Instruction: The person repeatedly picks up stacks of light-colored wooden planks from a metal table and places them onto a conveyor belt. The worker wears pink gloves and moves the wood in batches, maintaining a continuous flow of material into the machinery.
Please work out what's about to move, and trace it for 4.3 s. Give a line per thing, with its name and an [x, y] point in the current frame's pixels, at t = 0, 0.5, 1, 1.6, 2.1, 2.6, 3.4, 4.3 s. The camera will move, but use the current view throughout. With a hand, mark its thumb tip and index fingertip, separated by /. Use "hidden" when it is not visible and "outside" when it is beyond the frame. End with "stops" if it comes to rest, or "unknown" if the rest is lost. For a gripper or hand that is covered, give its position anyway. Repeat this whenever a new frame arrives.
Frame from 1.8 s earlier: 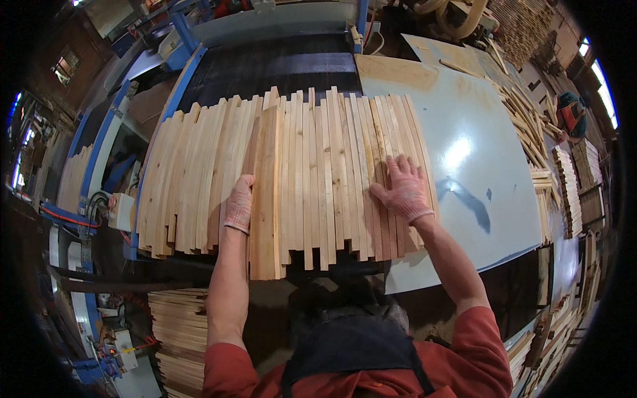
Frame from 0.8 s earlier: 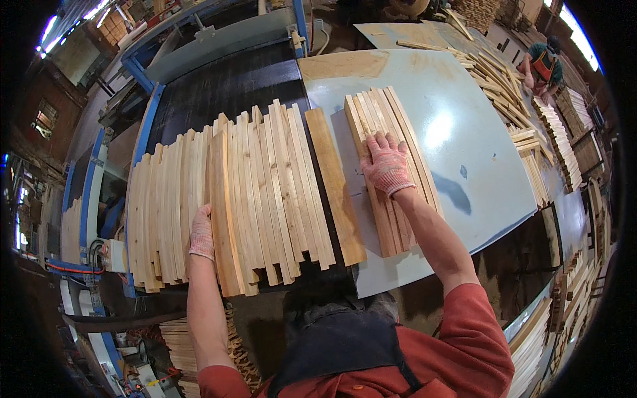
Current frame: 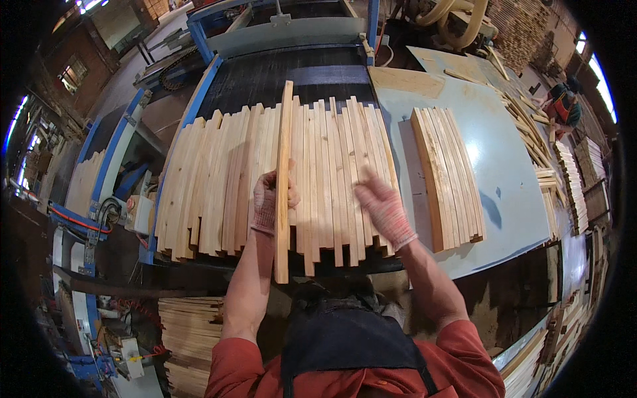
single long wooden plank: [285, 179] [360, 169] [425, 168] [425, 171] hidden hidden hidden hidden
left hand: [278, 171]/[294, 168] [156, 192]/[134, 182] [146, 210]/[124, 201] [221, 228]/[228, 213] [401, 306]/[411, 292] [479, 327]/[476, 322] [513, 341]/[509, 339] [520, 341]/[516, 343]
right hand: [354, 195]/[363, 172] [366, 226]/[370, 212] [437, 205]/[445, 184] [426, 229]/[440, 208] [444, 331]/[454, 320] [448, 371]/[449, 369] [463, 393]/[456, 395] outside

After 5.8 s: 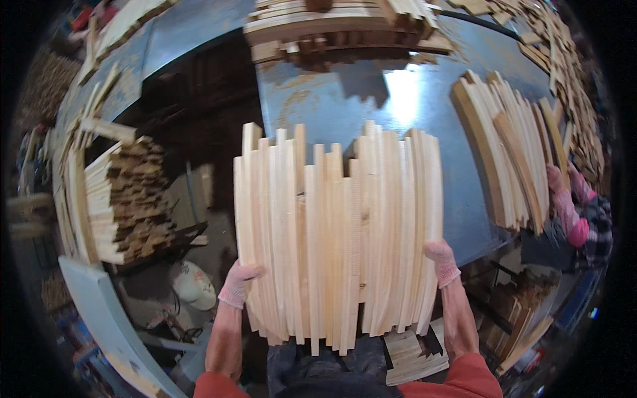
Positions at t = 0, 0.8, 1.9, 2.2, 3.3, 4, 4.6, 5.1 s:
small bundle of wooden planks: [142, 378] [142, 378] [142, 378] [159, 386] outside hidden hidden hidden
wide batch of pale wooden planks: [338, 234] [140, 308] [125, 300] [127, 354] outside outside hidden hidden
left hand: [261, 270]/[268, 252] [151, 366]/[148, 348] [130, 374]/[128, 380] [161, 397]/outside outside outside [169, 365]/[171, 354] [136, 252]/[143, 237]
right hand: [427, 244]/[417, 232] [182, 249]/[200, 245] [88, 261]/[89, 260] [98, 299]/[100, 299] outside outside [226, 356]/[226, 350] [216, 264]/[224, 258]

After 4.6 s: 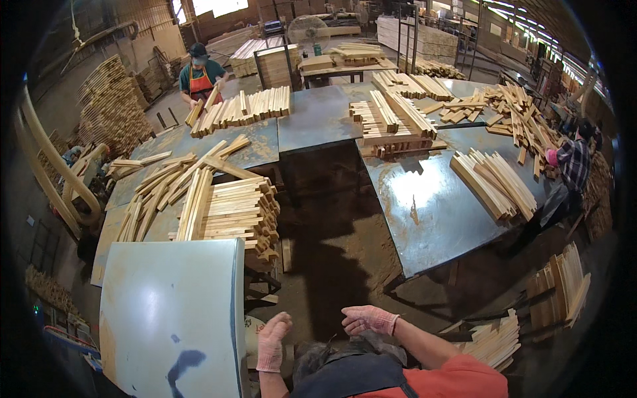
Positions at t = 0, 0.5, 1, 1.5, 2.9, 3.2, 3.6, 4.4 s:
batch of knotty wooden planks: [264, 103] [264, 103] [264, 103] [264, 103] [278, 108] [287, 109] [312, 128] [311, 121]
few wooden planks: hidden hidden hidden hidden hidden hidden [291, 145] [284, 132]
left hand: [282, 324]/[285, 316] [293, 218]/[291, 219] [313, 182]/[311, 187] [291, 145]/[291, 151] [266, 113]/[261, 119] [277, 121]/[272, 125] [297, 146]/[287, 149] [283, 134]/[284, 138]
right hand: [347, 312]/[343, 314] [353, 231]/[350, 238] [343, 177]/[341, 182] [322, 134]/[322, 141] [297, 105]/[304, 105] [309, 109]/[314, 111] [342, 136]/[351, 139] [288, 143]/[294, 148]

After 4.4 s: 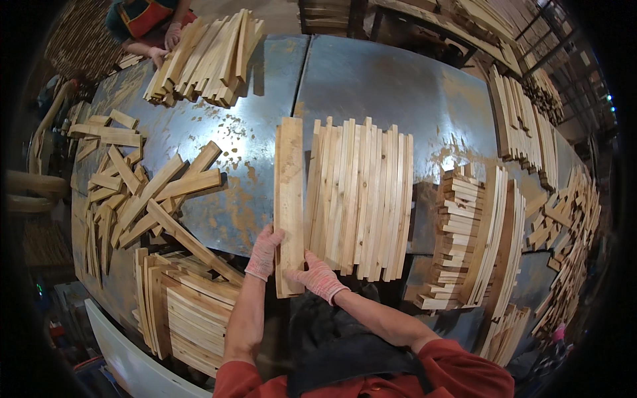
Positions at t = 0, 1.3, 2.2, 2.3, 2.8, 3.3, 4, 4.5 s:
batch of knotty wooden planks: [356, 199] [346, 199] [343, 226] [332, 237] [216, 337] outside outside outside
left hand: [283, 230]/[286, 222] [293, 220]/[280, 200] [303, 237]/[294, 222] [294, 256]/[283, 237] [212, 373]/[197, 354] outside outside outside
right hand: [286, 273]/[298, 256] [377, 196]/[397, 180] [394, 231]/[390, 224] [392, 237]/[387, 226] [258, 300]/[248, 277] outside/[184, 389] outside outside

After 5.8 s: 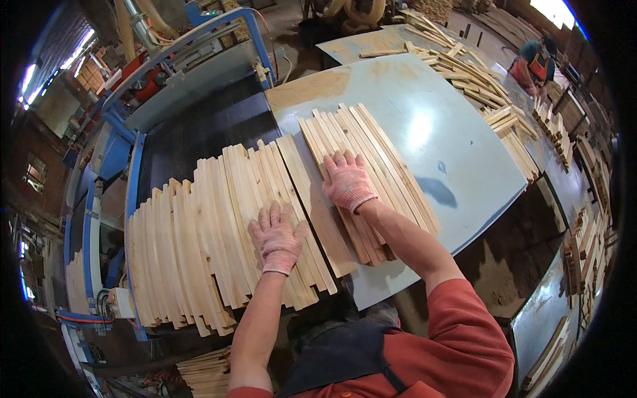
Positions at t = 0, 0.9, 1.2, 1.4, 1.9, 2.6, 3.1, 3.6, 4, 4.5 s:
left hand: [303, 224]/[285, 205] [128, 296]/[118, 291] [130, 298]/[110, 297] [124, 306]/[117, 296] [259, 334]/[259, 339] [259, 342]/[259, 339] [268, 333]/[269, 333] [291, 311]/[290, 314] [309, 321]/[306, 323] [324, 330]/[315, 326]
right hand: [328, 182]/[330, 156] [328, 209]/[319, 187] [328, 210]/[322, 184] [331, 200]/[327, 175] [309, 253]/[313, 225] [372, 320]/[372, 316] [360, 331]/[364, 334] [365, 350]/[364, 350] [392, 356]/[391, 355] [404, 341]/[402, 338]

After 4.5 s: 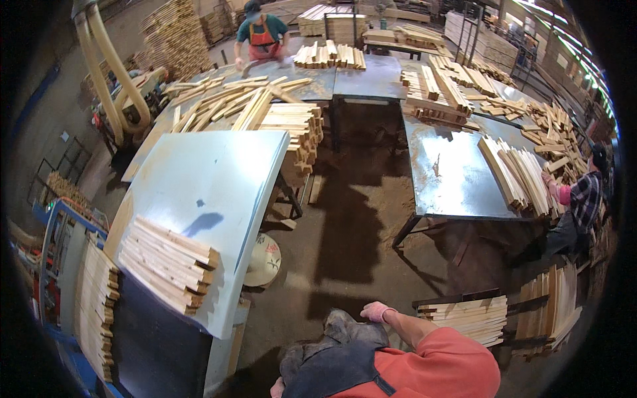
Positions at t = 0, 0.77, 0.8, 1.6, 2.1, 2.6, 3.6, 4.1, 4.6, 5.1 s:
layered stack of wooden planks: [340, 57] [340, 57] [340, 57] [340, 57] [340, 57] [340, 57] [343, 56] [347, 62] [357, 83] [357, 83]
left hand: [289, 371]/[285, 374] [300, 279]/[297, 286] [302, 271]/[299, 279] [353, 139]/[352, 144] [344, 96]/[339, 101] [325, 70]/[318, 73] [329, 56]/[321, 60] [331, 67]/[325, 69] [343, 90]/[330, 92] [358, 79]/[340, 77]
right hand: [368, 318]/[365, 317] [389, 271]/[391, 274] [391, 266]/[392, 268] [385, 139]/[389, 143] [374, 99]/[378, 103] [367, 74]/[375, 75] [358, 60]/[365, 62] [360, 66]/[367, 68] [377, 90]/[387, 93] [380, 93]/[387, 94]

